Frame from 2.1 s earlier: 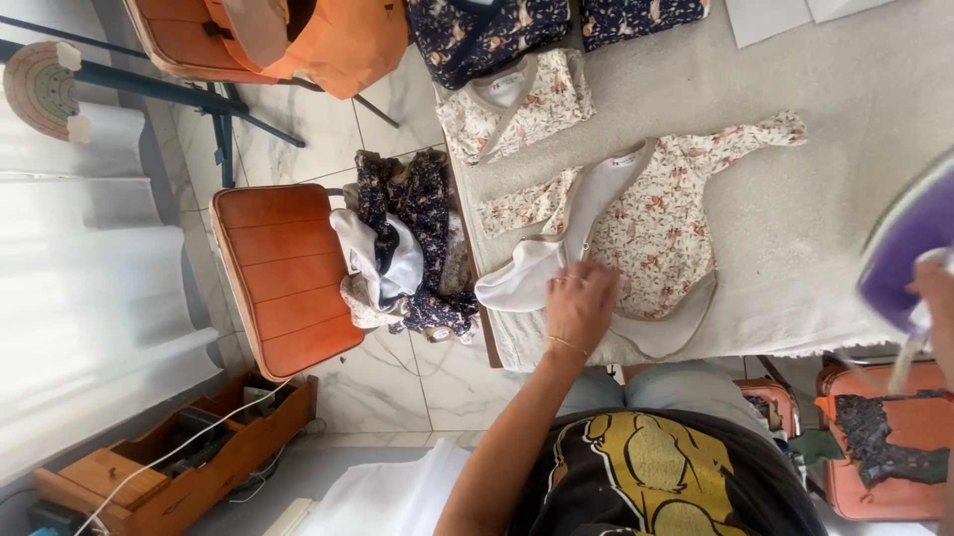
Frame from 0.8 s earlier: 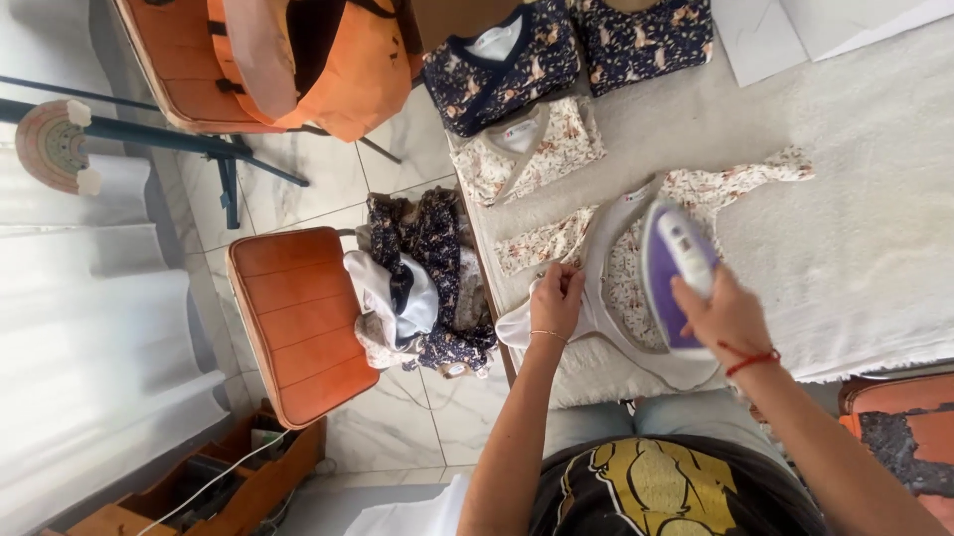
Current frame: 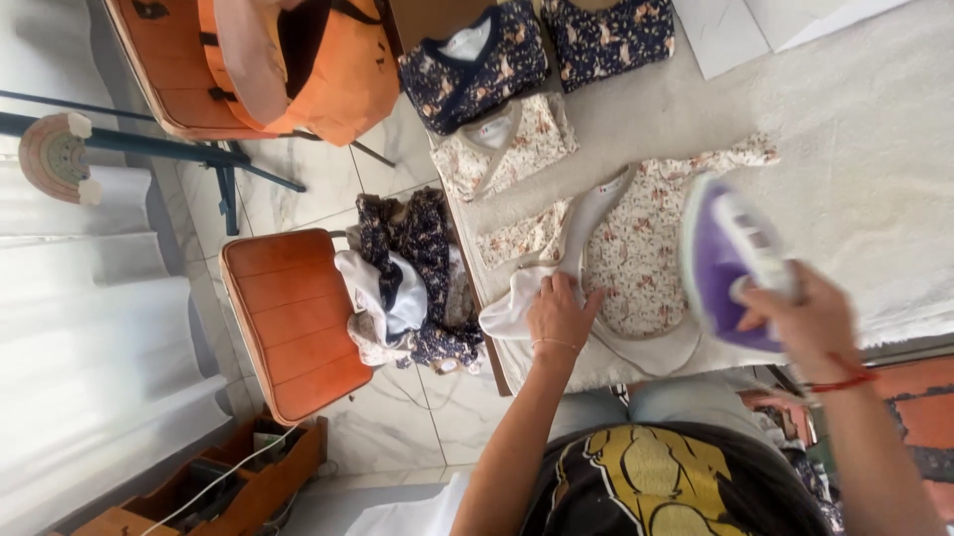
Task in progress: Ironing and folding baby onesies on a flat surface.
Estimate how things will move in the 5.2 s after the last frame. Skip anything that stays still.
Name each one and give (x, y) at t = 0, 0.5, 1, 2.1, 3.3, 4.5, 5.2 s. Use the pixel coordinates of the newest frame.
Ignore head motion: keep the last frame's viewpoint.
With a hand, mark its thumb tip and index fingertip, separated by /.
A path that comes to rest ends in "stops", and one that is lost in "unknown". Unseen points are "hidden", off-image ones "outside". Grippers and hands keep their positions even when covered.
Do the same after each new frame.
purple and white steam iron: (736, 271) (826, 269) (887, 267) (891, 268) (891, 268) (908, 285) (604, 252)
cream floral wrap onesie: (629, 256) (670, 283) (655, 280) (641, 279) (634, 254) (648, 265) (558, 292)
left hand: (599, 291)/(572, 291) (764, 265)/(758, 246) (525, 290)/(516, 292) (598, 326)/(606, 316) (565, 213)/(538, 214) (672, 343)/(700, 316) (587, 332)/(579, 330)

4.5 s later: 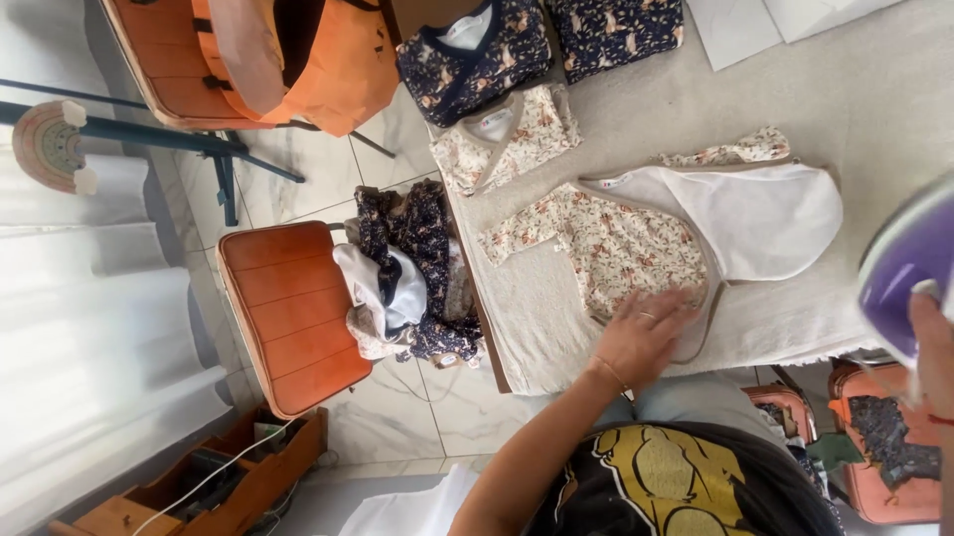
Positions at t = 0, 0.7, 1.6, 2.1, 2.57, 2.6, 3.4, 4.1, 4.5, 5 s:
purple and white steam iron: (909, 275) (596, 241) (578, 271) (626, 258) (618, 251) (621, 256) (580, 247) (579, 267) (556, 287) (471, 280)
cream floral wrap onesie: (641, 256) (546, 283) (546, 283) (546, 283) (546, 283) (546, 283) (580, 268) (572, 267) stops
left hand: (667, 333)/(696, 306) (581, 321)/(573, 319) (562, 323)/(557, 318) (548, 317)/(544, 317) (545, 318)/(544, 317) (545, 318)/(544, 317) (486, 245)/(470, 234) (532, 259)/(514, 219) (467, 292)/(444, 264) (443, 348)/(443, 333)
right hand: (905, 289)/(898, 291) (585, 249)/(630, 249) (560, 272)/(595, 285) (617, 267)/(653, 262) (623, 276)/(655, 259) (627, 282)/(657, 265) (570, 244)/(610, 253) (577, 256)/(604, 273) (559, 283)/(578, 287) (469, 277)/(504, 297)

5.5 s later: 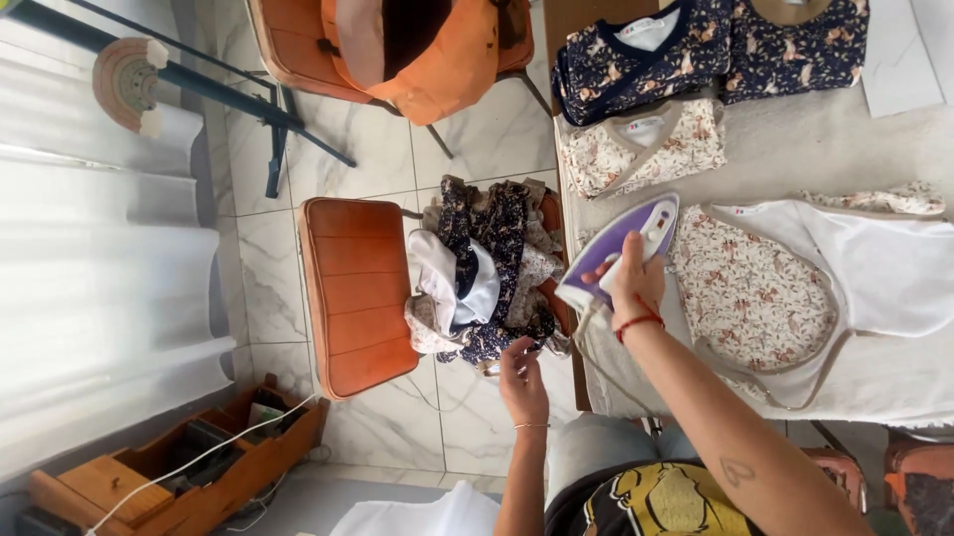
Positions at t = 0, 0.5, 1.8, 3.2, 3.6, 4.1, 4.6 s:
purple and white steam iron: (619, 256) (616, 274) outside outside outside outside outside
cream floral wrap onesie: (753, 295) (753, 295) (811, 290) (770, 276) (760, 281) (751, 279) (751, 279)
left hand: (530, 358)/(529, 341) (536, 355)/(532, 342) (936, 310)/(920, 307) (862, 247)/(870, 197) (892, 254)/(884, 194) outside (733, 323)/(739, 324)
right hand: (635, 235)/(623, 257) (601, 265)/(608, 268) outside outside outside outside outside

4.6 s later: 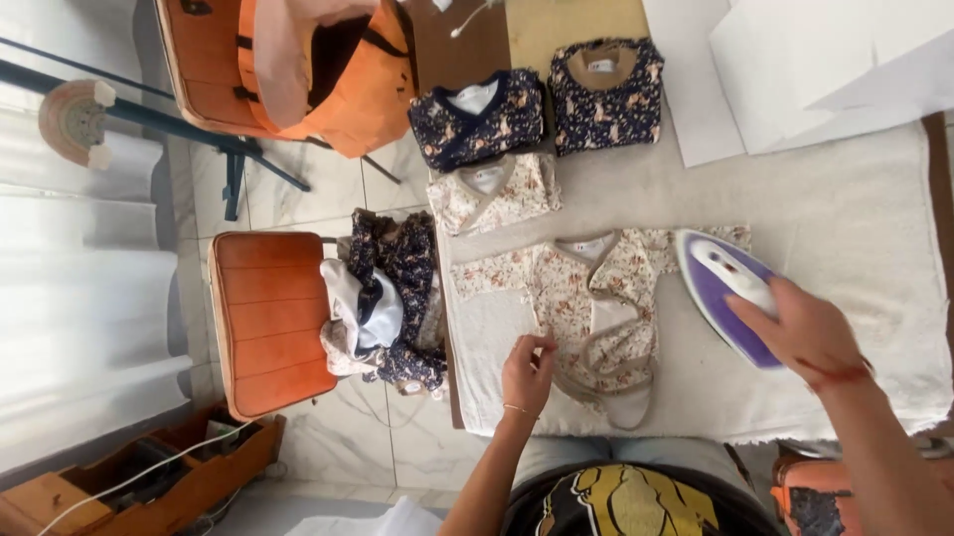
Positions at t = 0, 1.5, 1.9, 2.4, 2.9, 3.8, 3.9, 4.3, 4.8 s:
purple and white steam iron: (733, 295) (852, 323) (859, 327) stops
left hand: (550, 351)/(556, 351) (577, 335)/(571, 343) (605, 361)/(597, 359) (533, 321)/(535, 319) (629, 295)/(628, 283) (651, 282)/(639, 277) (653, 282)/(639, 275) (639, 273)/(648, 260) (640, 266)/(649, 257)
right hand: (733, 304)/(758, 302) (840, 349)/(873, 360) (633, 344)/(640, 333) (710, 295)/(725, 303) (646, 292)/(642, 284) (659, 285)/(657, 273) (659, 284)/(658, 272) (731, 266)/(722, 244) (714, 268)/(742, 273)

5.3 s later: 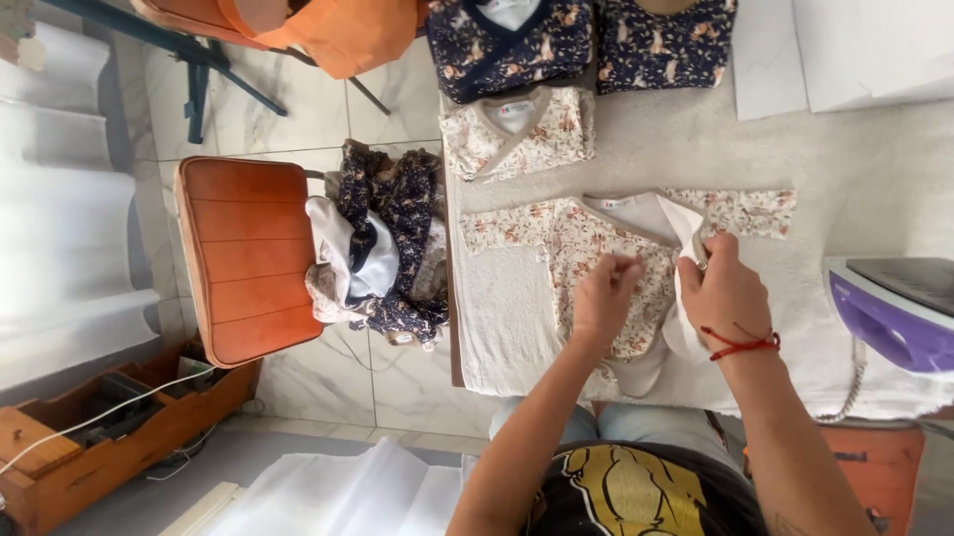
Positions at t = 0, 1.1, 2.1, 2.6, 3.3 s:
left hand: (642, 270)/(636, 270) (626, 294)/(638, 272) (577, 330)/(575, 335) (544, 268)/(530, 264) (538, 259)/(538, 252)
right hand: (676, 264)/(702, 254) (749, 265)/(772, 269) (599, 285)/(592, 276) (563, 279)/(561, 264) (552, 254)/(554, 248)

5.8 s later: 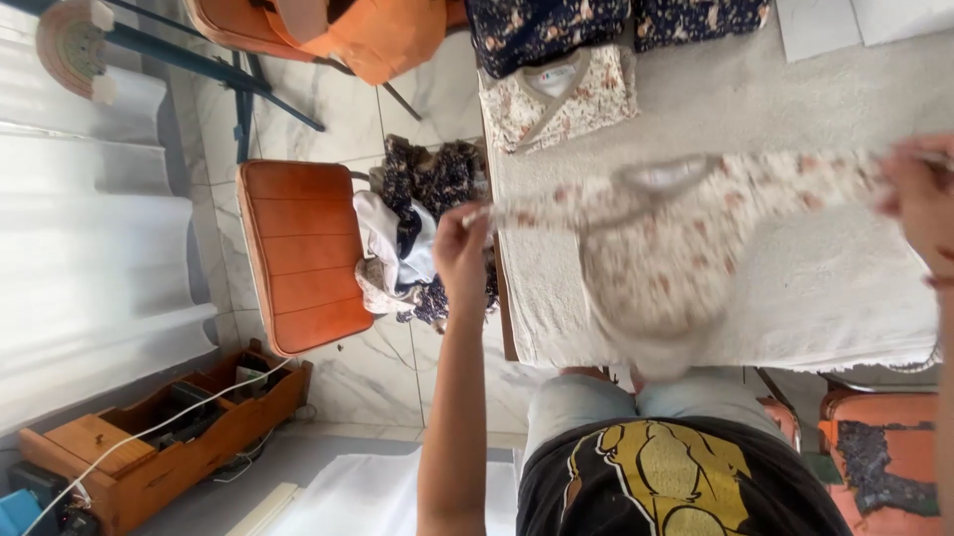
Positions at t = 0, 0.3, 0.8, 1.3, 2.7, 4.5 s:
cream floral wrap onesie: (663, 250) (649, 208) (648, 208) (648, 211) (650, 202) (644, 210)
left hand: (484, 218)/(480, 207) (593, 273)/(584, 259) (639, 300)/(626, 296) (628, 299)/(620, 295) (583, 285)/(580, 282) (587, 235)/(572, 235)
right hand: (894, 156)/(902, 139) (695, 291)/(695, 276) (659, 297)/(665, 292) (657, 297)/(663, 292) (629, 291)/(646, 280) (944, 314)/(930, 286)

